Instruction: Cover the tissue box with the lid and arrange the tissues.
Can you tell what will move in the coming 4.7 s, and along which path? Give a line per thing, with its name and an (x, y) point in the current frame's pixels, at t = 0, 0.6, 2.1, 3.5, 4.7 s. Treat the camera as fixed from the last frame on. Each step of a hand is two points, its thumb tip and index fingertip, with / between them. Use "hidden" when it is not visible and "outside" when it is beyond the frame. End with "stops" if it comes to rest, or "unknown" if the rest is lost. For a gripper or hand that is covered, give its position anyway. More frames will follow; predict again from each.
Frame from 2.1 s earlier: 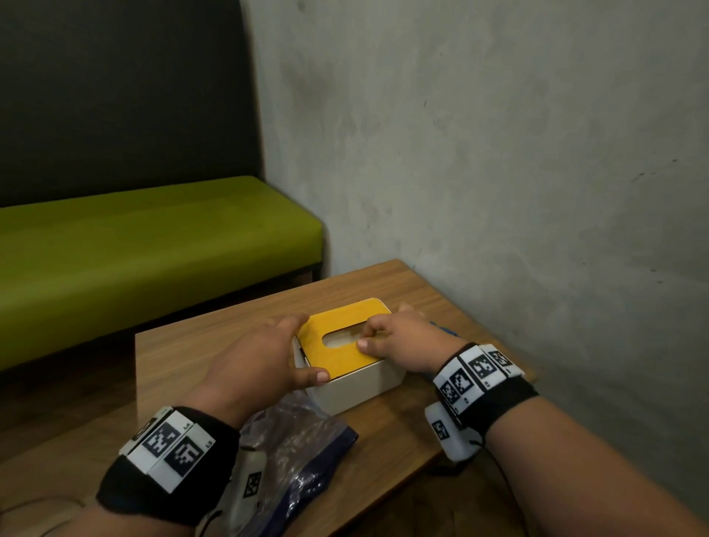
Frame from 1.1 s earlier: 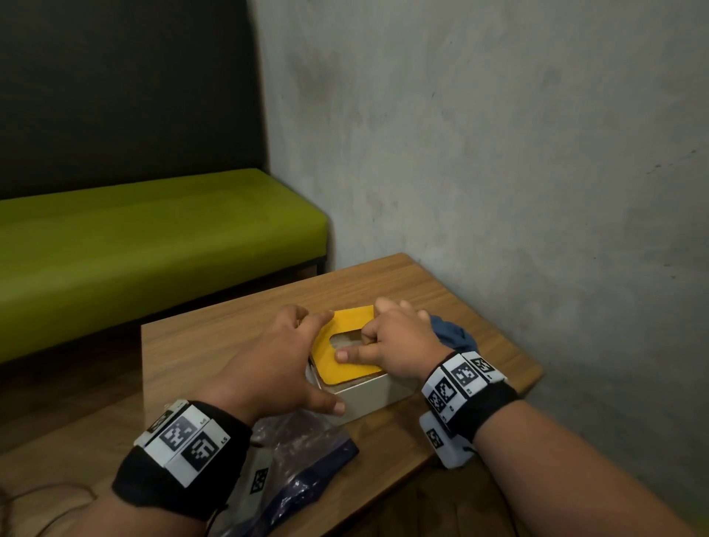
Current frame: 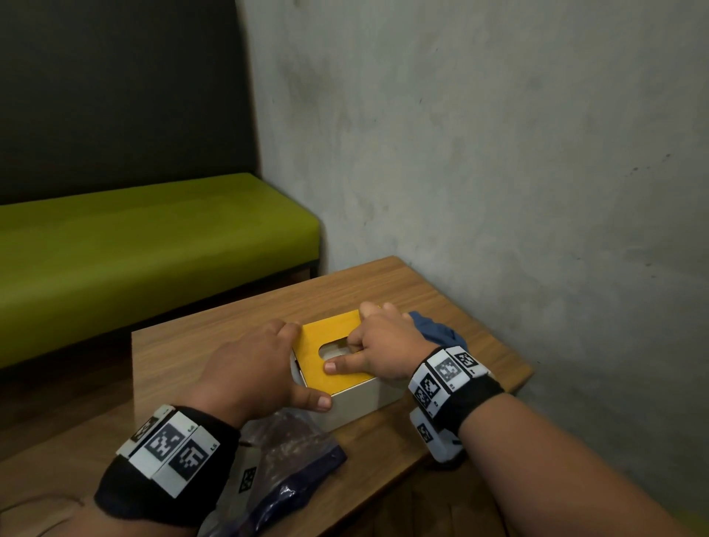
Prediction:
white tissue box: (352, 397) (352, 397) (339, 414) (338, 415) (339, 402)
left hand: (335, 405)/(304, 324) (338, 412)/(302, 328) (348, 398)/(301, 353) (332, 390)/(296, 350) (319, 375)/(299, 337)
right hand: (324, 365)/(371, 365) (326, 370)/(368, 365) (329, 365)/(369, 339) (330, 366)/(357, 343) (323, 359)/(374, 318)

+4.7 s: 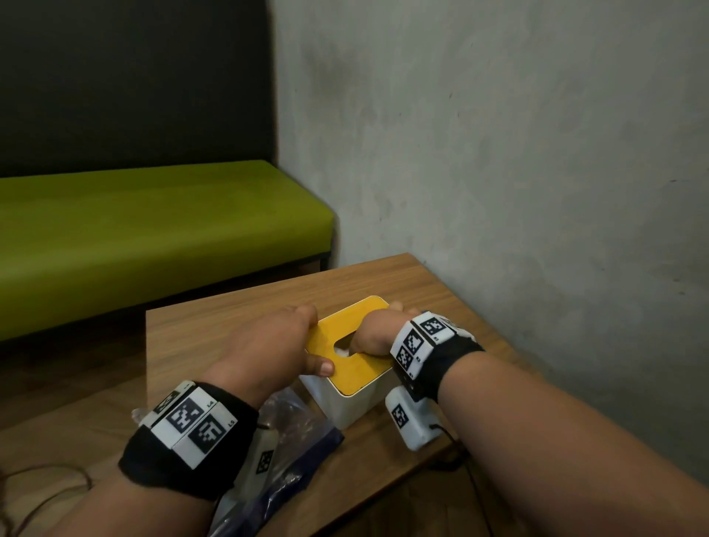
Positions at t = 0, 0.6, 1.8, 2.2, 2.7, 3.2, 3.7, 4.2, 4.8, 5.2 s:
white tissue box: (351, 396) (360, 391) (375, 410) stops
yellow slotted lid: (349, 344) (357, 344) (375, 376) stops
white tissue: (342, 350) (349, 345) (370, 361) (366, 362) (366, 359) (372, 359) (374, 357) (372, 359) (367, 356) (370, 351)
left hand: (334, 368)/(314, 329) (327, 360)/(319, 319) (370, 360)/(365, 344) (355, 369)/(360, 360) (365, 342)/(368, 342) (356, 376)/(337, 359) (347, 363)/(329, 358) (349, 361)/(335, 356) (346, 359)/(329, 354) (339, 359)/(325, 357)
right hand: (336, 353)/(388, 316) (358, 342)/(382, 324) (375, 357)/(372, 338) (369, 361)/(359, 343) (365, 348)/(380, 353) (382, 366)/(389, 356) (396, 358)/(396, 349) (399, 366)/(398, 352) (383, 343)/(378, 346) (400, 349)/(415, 342)

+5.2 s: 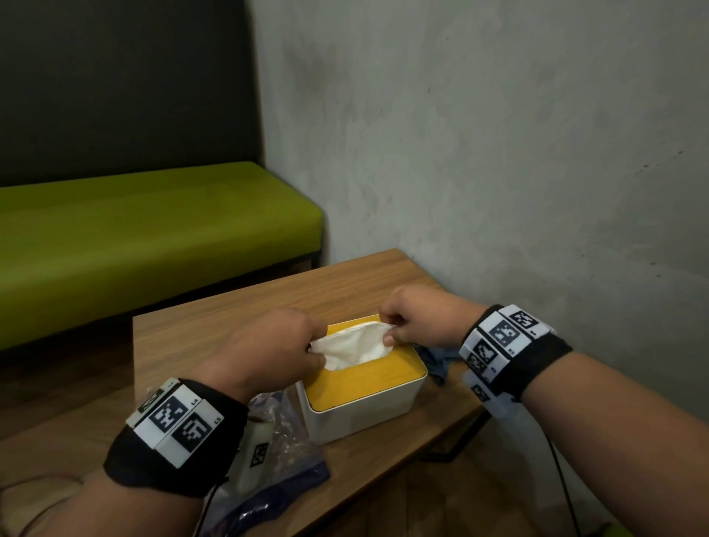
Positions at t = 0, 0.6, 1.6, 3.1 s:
white tissue box: (360, 403) (360, 401) (338, 331) (338, 331)
yellow slotted lid: (359, 368) (360, 364) (342, 303) (342, 303)
white tissue: (352, 345) (343, 294) stops
clear plastic bag with blue edge: (275, 450) (275, 450) (275, 450) (254, 394)
left hand: (324, 355)/(309, 354) (325, 389)/(300, 354) (281, 290)/(276, 294) (253, 366)/(252, 344)
right hand: (384, 343)/(398, 335) (410, 400)/(383, 317) (316, 372)/(295, 335) (305, 347)/(289, 334)

